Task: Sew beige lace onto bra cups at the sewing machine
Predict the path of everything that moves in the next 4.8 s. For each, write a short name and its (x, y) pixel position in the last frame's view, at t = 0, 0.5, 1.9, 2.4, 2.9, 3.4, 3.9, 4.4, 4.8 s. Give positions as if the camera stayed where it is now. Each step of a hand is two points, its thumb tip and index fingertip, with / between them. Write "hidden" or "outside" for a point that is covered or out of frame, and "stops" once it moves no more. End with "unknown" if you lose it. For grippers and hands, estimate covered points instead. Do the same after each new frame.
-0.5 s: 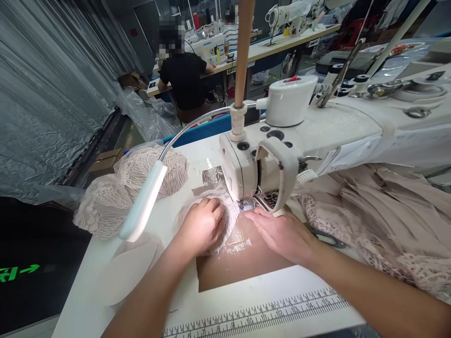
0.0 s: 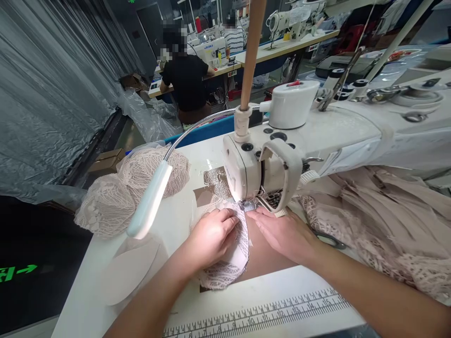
beige lace-covered bra cup: (225, 247) (229, 252) (219, 224) (216, 219) (216, 213) stops
left hand: (237, 230)/(241, 221) (243, 237)/(244, 217) (238, 223)/(242, 212) (236, 227)/(241, 214) (238, 233)/(243, 226) (238, 235)/(245, 223) (238, 234)/(243, 220) (236, 231)/(244, 222) (239, 230)/(245, 218)

